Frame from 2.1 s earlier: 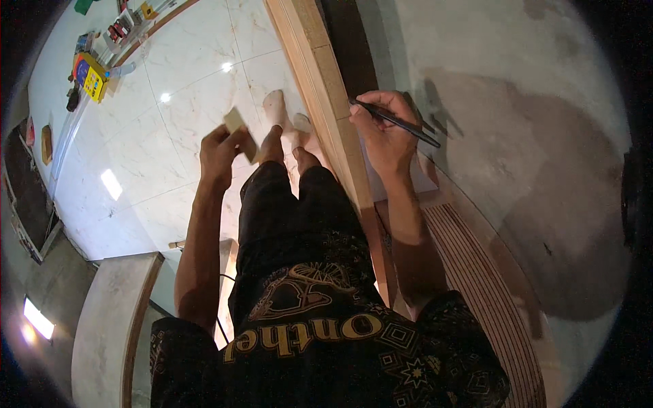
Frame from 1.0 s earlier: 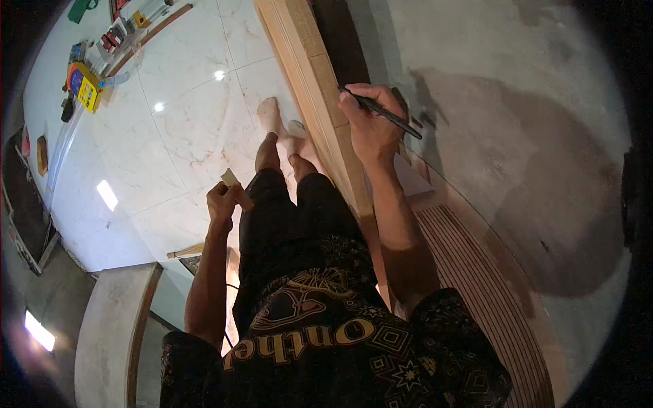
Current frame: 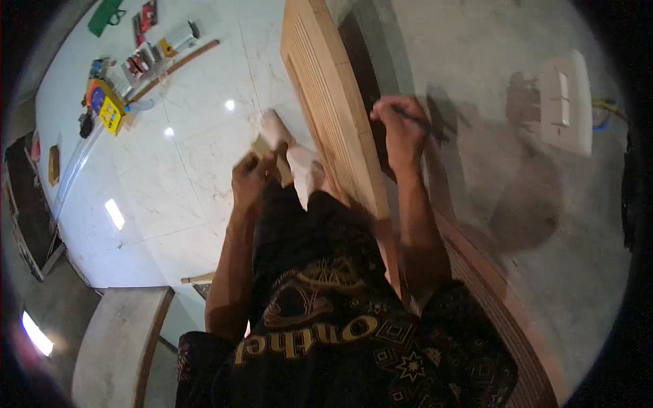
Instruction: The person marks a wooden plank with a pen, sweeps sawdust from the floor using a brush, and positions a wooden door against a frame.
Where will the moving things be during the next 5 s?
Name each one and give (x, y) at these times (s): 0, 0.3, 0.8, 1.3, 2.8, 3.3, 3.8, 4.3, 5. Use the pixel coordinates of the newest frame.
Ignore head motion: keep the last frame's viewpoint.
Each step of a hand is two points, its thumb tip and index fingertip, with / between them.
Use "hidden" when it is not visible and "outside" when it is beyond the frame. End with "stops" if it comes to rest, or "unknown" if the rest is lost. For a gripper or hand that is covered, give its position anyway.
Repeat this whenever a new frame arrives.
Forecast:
black pen: (416, 120) (418, 77) (402, 69) (396, 70) (382, 45) (377, 42) (373, 39) (366, 30) (362, 29)
small flat wooden template: (272, 160) (285, 86) (327, 46) stops
left hand: (271, 156)/(273, 158) (286, 80)/(284, 91) (329, 40)/(324, 54) (330, 38)/(325, 52) (330, 40)/(324, 50) (329, 39)/(324, 50) stops
right hand: (381, 105)/(386, 105) (384, 61)/(386, 62) (372, 56)/(374, 57) (368, 58)/(369, 60) (348, 35)/(352, 34) (342, 34)/(347, 31) (338, 30)/(343, 28) (331, 22)/(336, 22) (333, 21)/(337, 21)

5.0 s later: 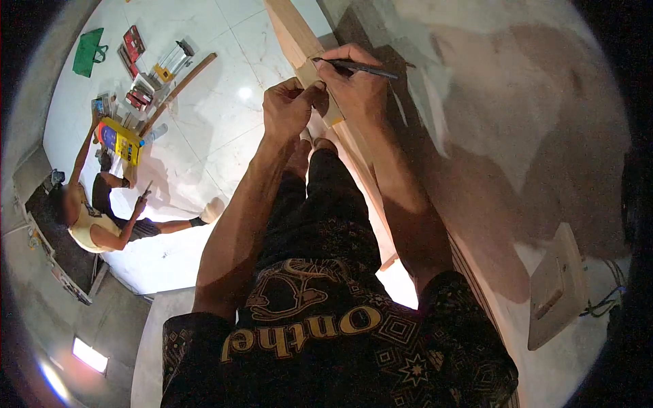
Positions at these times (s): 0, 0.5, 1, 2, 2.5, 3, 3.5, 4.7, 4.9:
black pen: (357, 67) (355, 66) (359, 77) (375, 110) (381, 127) (397, 105) (396, 90) (372, 81) (365, 74)
small flat wooden template: (319, 93) (319, 94) (318, 93) (320, 91) (320, 91) (246, 157) (276, 140) (319, 93) (318, 93)
left hand: (320, 86)/(323, 95) (319, 85)/(322, 93) (318, 84)/(321, 93) (323, 84)/(320, 93) (324, 85)/(321, 93) (244, 151)/(247, 153) (273, 133)/(277, 138) (323, 87)/(321, 96) (323, 87)/(323, 96)
right hand: (323, 64)/(328, 62) (321, 66)/(326, 62) (325, 74)/(331, 69) (344, 106)/(350, 101) (356, 122)/(360, 116) (361, 97)/(368, 93) (356, 81)/(363, 77) (333, 75)/(340, 71) (325, 70)/(331, 65)

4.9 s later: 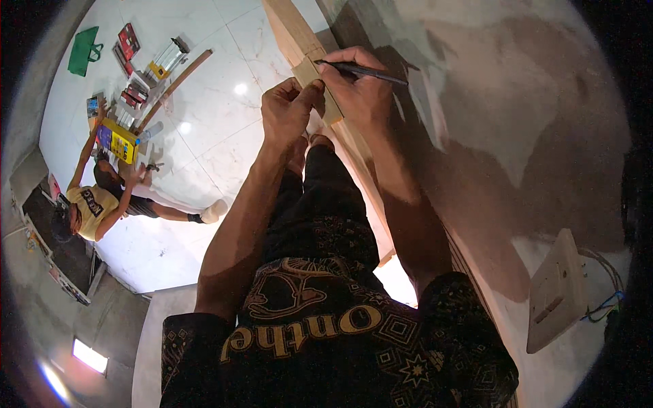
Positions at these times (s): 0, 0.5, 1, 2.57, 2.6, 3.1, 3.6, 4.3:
black pen: (364, 71) (359, 69) (357, 66) (379, 125) (380, 125) (396, 103) (384, 98) hidden
small flat wooden template: (316, 91) (317, 90) (319, 91) (318, 90) (318, 90) (244, 147) (248, 177) (244, 171)
left hand: (322, 84)/(321, 94) (320, 84)/(321, 94) (319, 85)/(322, 93) (321, 83)/(322, 88) (321, 83)/(322, 88) (240, 140)/(243, 147) (245, 171)/(247, 175) (239, 165)/(243, 167)
right hand: (323, 67)/(330, 62) (322, 65)/(329, 61) (321, 64)/(328, 60) (353, 119)/(355, 111) (354, 120)/(356, 112) (359, 93)/(365, 88) (350, 86)/(357, 81) (377, 97)/(382, 99)

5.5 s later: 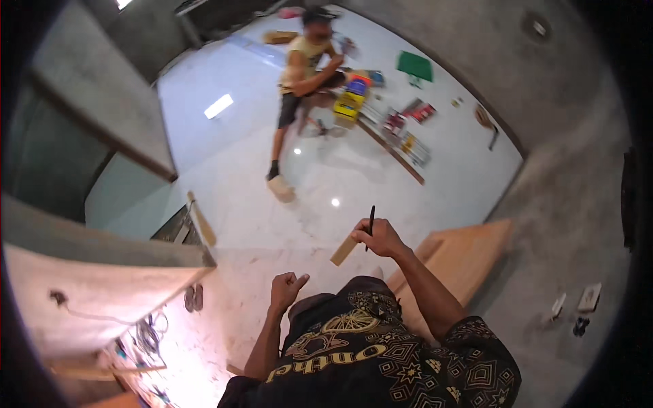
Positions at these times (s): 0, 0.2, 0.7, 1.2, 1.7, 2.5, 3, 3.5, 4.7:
black pen: (370, 226) (288, 255) (196, 272) (156, 308) (150, 355) (132, 363) (139, 386) (134, 385) outside
small flat wooden template: (346, 248) (279, 281) (203, 297) (171, 325) (162, 369) (134, 364) hidden hidden hidden
left hand: (305, 280)/(297, 290) (273, 290)/(269, 282) (230, 336)/(234, 341) (265, 346)/(272, 345) (245, 358)/(249, 357) (189, 403)/(192, 402) outside outside outside
right hand: (354, 235)/(356, 235) (281, 268)/(282, 264) (198, 286)/(199, 283) (163, 317)/(162, 315) (154, 361)/(155, 360) (133, 366)/(134, 362) (139, 388)/(139, 385) (135, 387)/(136, 385) outside/(134, 407)

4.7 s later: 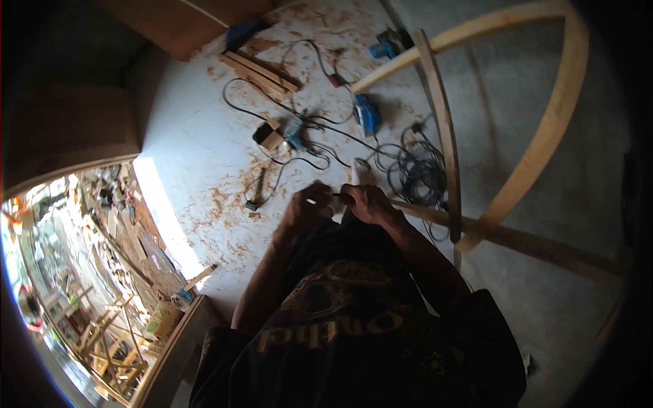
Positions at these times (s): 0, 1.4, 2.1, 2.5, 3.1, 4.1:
black pen: (341, 195) (193, 235) (260, 283) (157, 198) hidden hidden
blue broom with white handle: (220, 22) (220, 22) (220, 22) outside (224, 25) (142, 43)
left hand: (330, 204)/(330, 192) (185, 235)/(194, 229) (242, 271)/(249, 269) (154, 193)/(162, 195) (165, 172)/(172, 173) (155, 113)/(161, 110)
right hand: (347, 199)/(349, 195) (193, 237)/(185, 218) (181, 63)/(186, 65) outside (186, 8)/(186, 12) (124, 41)/(126, 39)

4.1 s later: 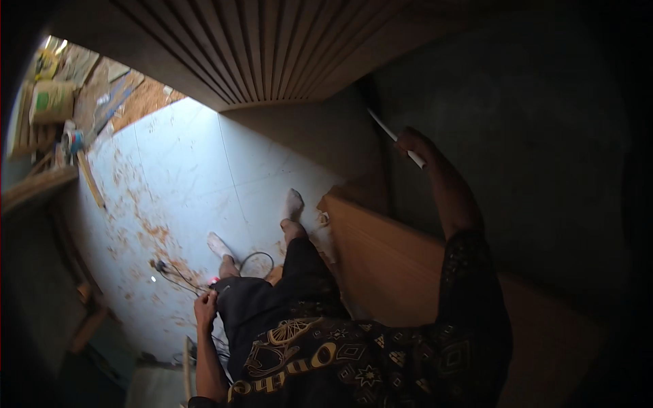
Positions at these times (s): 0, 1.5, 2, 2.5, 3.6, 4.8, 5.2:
black pen: hidden hidden hidden hidden hidden (62, 261) (40, 239)
blue broom with white handle: (385, 128) (280, 167) (156, 159) (166, 142) (302, 202) (174, 189) (209, 217)
left hand: (212, 293)/(216, 298) (204, 311)/(209, 311) (149, 305)/(155, 304) (156, 310)/(162, 310) (170, 309)/(175, 309) (61, 255)/(65, 260) (41, 235)/(44, 239)
right hand: (394, 146)/(396, 148) (298, 211)/(297, 192) (156, 213)/(159, 197) (156, 191)/(159, 176) (289, 236)/(292, 235) (143, 243)/(151, 232) (173, 251)/(179, 252)

